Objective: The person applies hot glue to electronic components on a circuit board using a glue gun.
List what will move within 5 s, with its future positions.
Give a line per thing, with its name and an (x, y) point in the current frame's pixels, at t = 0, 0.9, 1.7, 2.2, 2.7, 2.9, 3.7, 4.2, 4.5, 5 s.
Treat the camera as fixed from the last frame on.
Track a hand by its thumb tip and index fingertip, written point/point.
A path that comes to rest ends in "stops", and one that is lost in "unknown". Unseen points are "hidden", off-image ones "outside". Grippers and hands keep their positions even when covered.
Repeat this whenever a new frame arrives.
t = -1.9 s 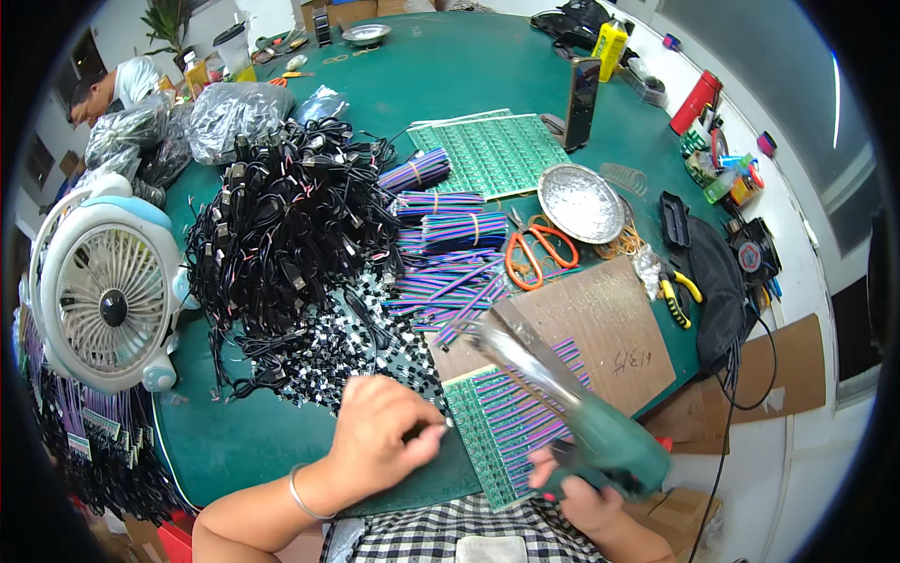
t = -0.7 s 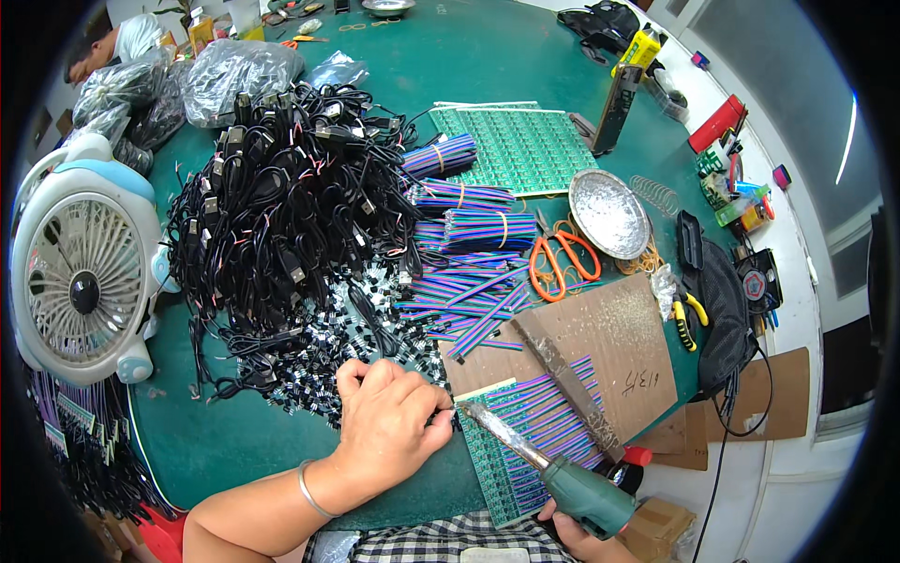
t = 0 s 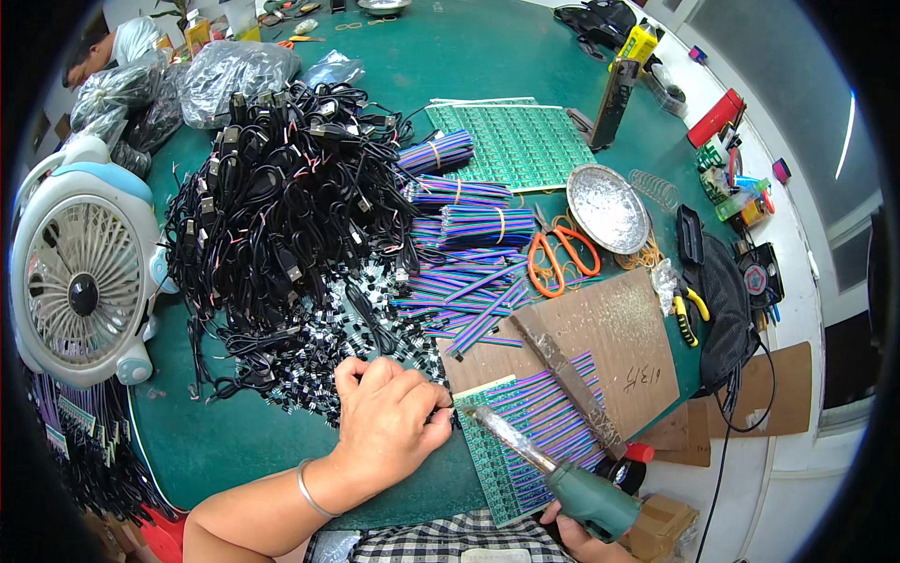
green soldering gun: (570, 484) (587, 473) (582, 472) (590, 465) (563, 449) (567, 449) (580, 495) (566, 492) stops
small black connector: hidden hidden hidden (486, 465) (539, 506) (537, 508) (455, 418) stops
right hand: (551, 514)/(550, 509) (570, 511)/(575, 471) (569, 508)/(571, 469) (576, 508)/(572, 462) (527, 507)/(528, 489) (529, 505)/(528, 487) (568, 518)/(565, 481) (565, 530)/(566, 512) (544, 511)/(545, 501) (528, 517)/(537, 498)

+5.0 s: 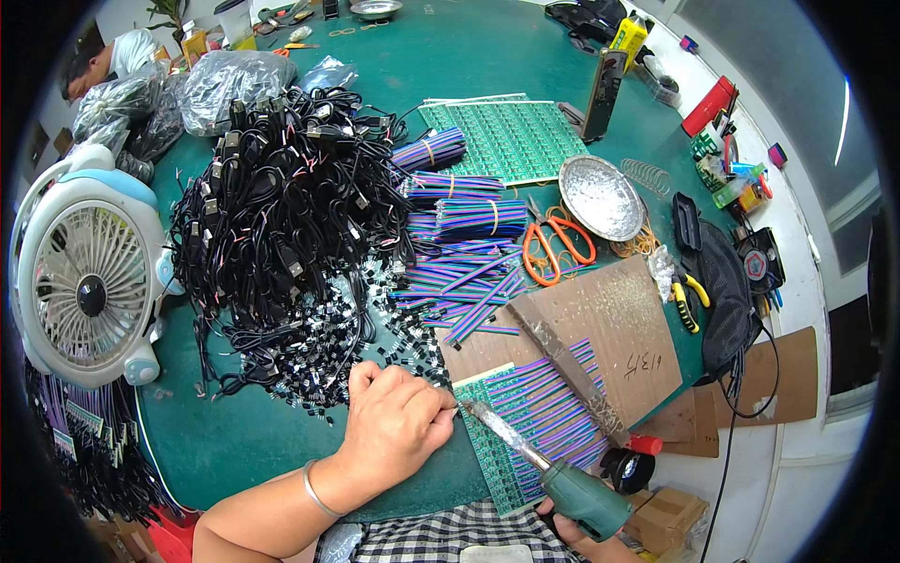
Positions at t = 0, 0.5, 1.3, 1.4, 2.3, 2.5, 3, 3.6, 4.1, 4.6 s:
green soldering gun: (562, 483) (563, 483) (566, 482) (564, 483) (730, 367) (691, 241) (689, 409) (584, 494) (564, 497) (551, 487)
small black connector: hidden hidden hidden hidden hidden hidden (383, 402) (464, 432) (457, 413) (460, 414)
left hand: (444, 413)/(444, 408) (445, 412)/(443, 407) (445, 411)/(443, 409) (445, 412)/(443, 407) (409, 394)/(413, 382) (337, 371)/(337, 364) (368, 414)/(374, 408) (447, 438)/(455, 429) (437, 428)/(450, 420) (439, 430)/(452, 422)
right hand: (532, 506)/(541, 487) (535, 507)/(544, 486) (553, 514)/(566, 485) (549, 512)/(564, 484) (702, 404)/(705, 367) (688, 280)/(690, 264) (665, 452)/(674, 411) (571, 517)/(563, 494) (547, 506)/(545, 503) (539, 501)/(537, 501)

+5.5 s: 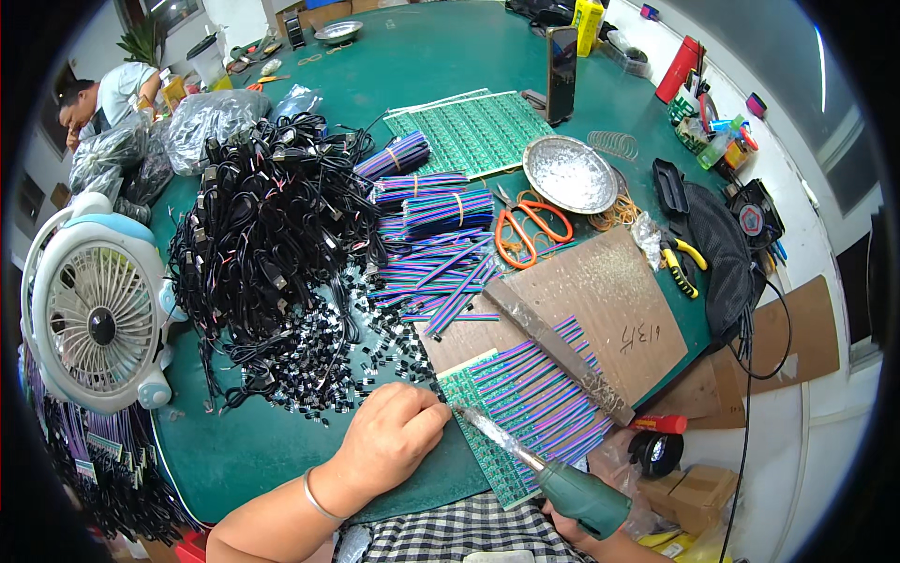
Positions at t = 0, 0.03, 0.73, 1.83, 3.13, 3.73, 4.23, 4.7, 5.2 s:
green soldering gun: (558, 483) (559, 483) (584, 477) (587, 470) (530, 414) (559, 417) (622, 459) (587, 485) (577, 486)
small black connector: hidden hidden hidden hidden (521, 492) (525, 485) (456, 428) (454, 418) (454, 417)
left hand: (438, 425)/(445, 413) (439, 425)/(445, 413) (403, 406)/(409, 392) (368, 420)/(374, 415) (496, 504)/(512, 496) (506, 493)/(518, 483) (447, 433)/(445, 426) stops
right hand: (545, 499)/(548, 496) (543, 502)/(546, 498) (561, 495)/(558, 483) (566, 498)/(568, 469) (509, 482)/(511, 463) (525, 482)/(522, 475) (590, 492)/(582, 457) (558, 509)/(568, 474) (554, 514)/(562, 479)

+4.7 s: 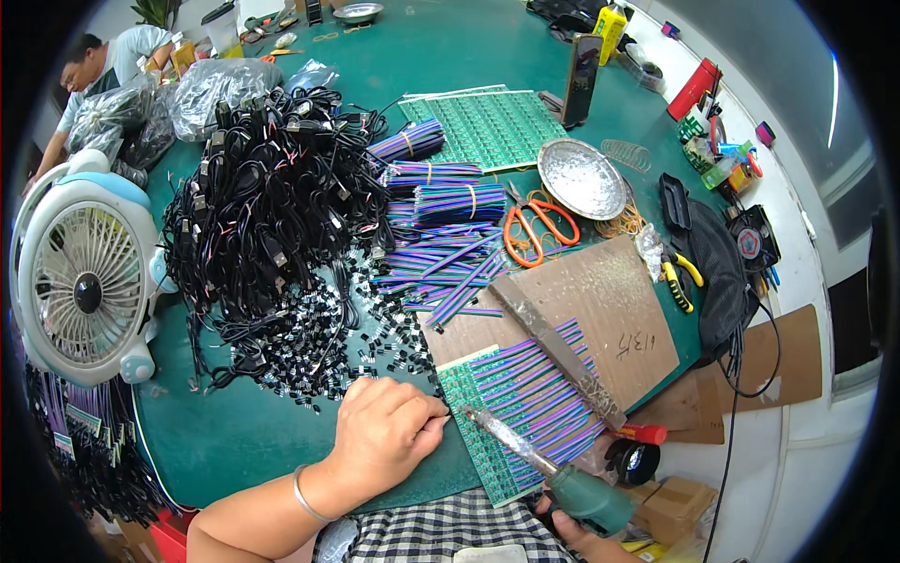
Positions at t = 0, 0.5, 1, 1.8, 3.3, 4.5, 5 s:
green soldering gun: (572, 487) (562, 487) (563, 492) (593, 475) (559, 495) (550, 498) (551, 500)
left hand: (434, 422)/(435, 415) (438, 420)/(436, 416) (435, 420)/(434, 416) (372, 350)/(374, 343) (438, 436)/(443, 433) (439, 436)/(443, 430) unknown
right hand: (542, 509)/(554, 475) (538, 514)/(548, 479) (558, 512)/(564, 477) (568, 501)/(569, 466) (542, 503)/(539, 498) (527, 519)/(540, 495) (528, 519)/(539, 499)

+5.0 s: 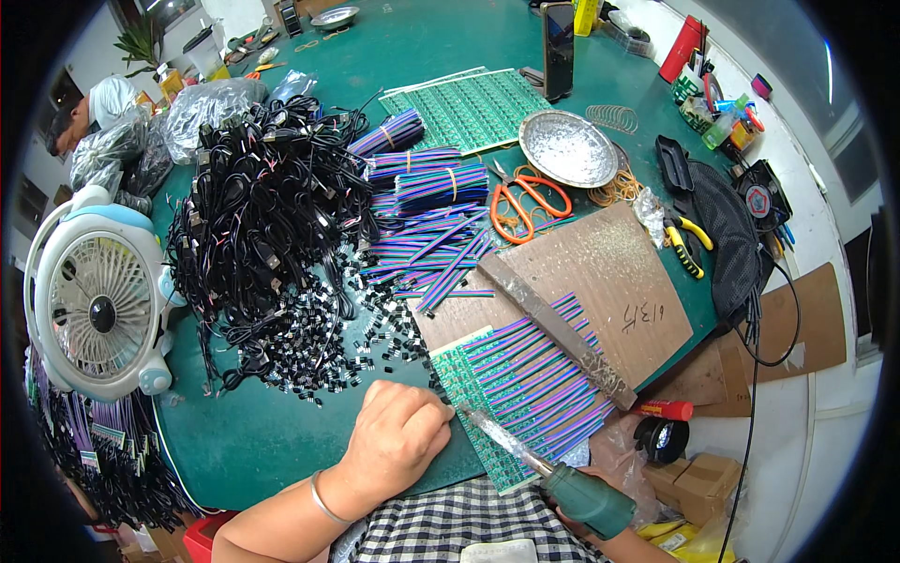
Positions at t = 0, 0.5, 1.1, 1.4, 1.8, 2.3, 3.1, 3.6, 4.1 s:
green soldering gun: (567, 486) (570, 486) (598, 474) (597, 471) (582, 476) (576, 487) (565, 488) (570, 491) (580, 489)
small black connector: hidden hidden hidden (359, 338) (428, 409) (455, 419) (458, 420) (459, 421) hidden
right hand: (543, 506)/(554, 485) (550, 502)/(560, 479) (572, 482)/(566, 480) (574, 485)/(570, 476) (549, 500)/(560, 474) (563, 498)/(560, 485) (542, 511)/(553, 483) (548, 515)/(557, 492) (564, 497)/(560, 489)

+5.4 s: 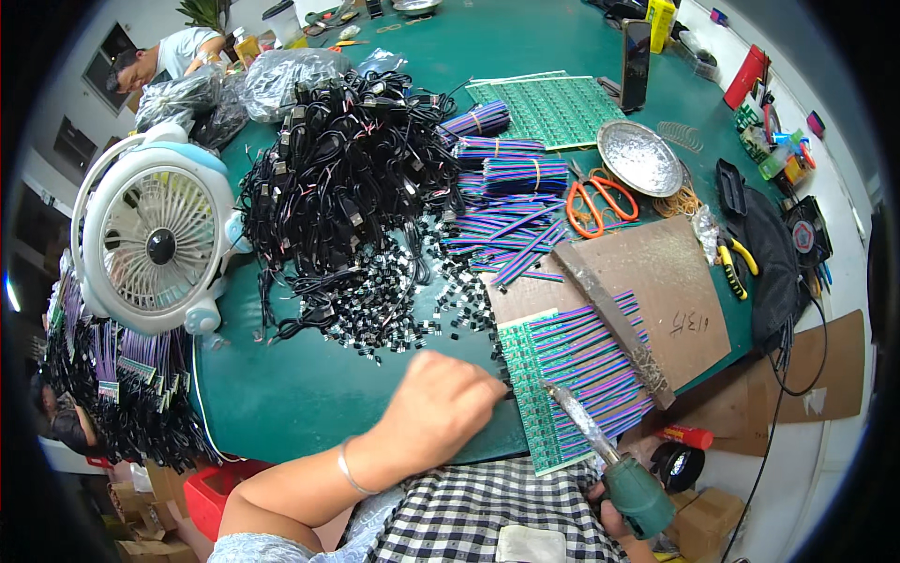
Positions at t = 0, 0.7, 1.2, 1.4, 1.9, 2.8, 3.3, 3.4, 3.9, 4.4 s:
green soldering gun: (627, 479) (606, 486) (608, 486) (606, 491) (600, 491) (585, 497) (587, 499) (588, 499) (634, 482) (624, 481)
small black connector: hidden (444, 322) (517, 415) (517, 413) (514, 404) stops
left hand: (479, 400)/(490, 390) (413, 339)/(427, 331) (492, 421)/(509, 412) (493, 422)/(509, 413) (490, 419)/(506, 411) (491, 421)/(504, 413) (493, 419)/(505, 412) (494, 419)/(506, 411) (473, 406)/(486, 394) (432, 347)/(435, 340)
right hand: (584, 489)/(584, 482) (566, 514)/(590, 473) (569, 516)/(591, 476) (575, 518)/(595, 476) (598, 505)/(596, 473) (559, 509)/(563, 504) (563, 512)/(566, 502) (569, 510)/(569, 497) (608, 496)/(606, 476) (596, 498)/(602, 478)

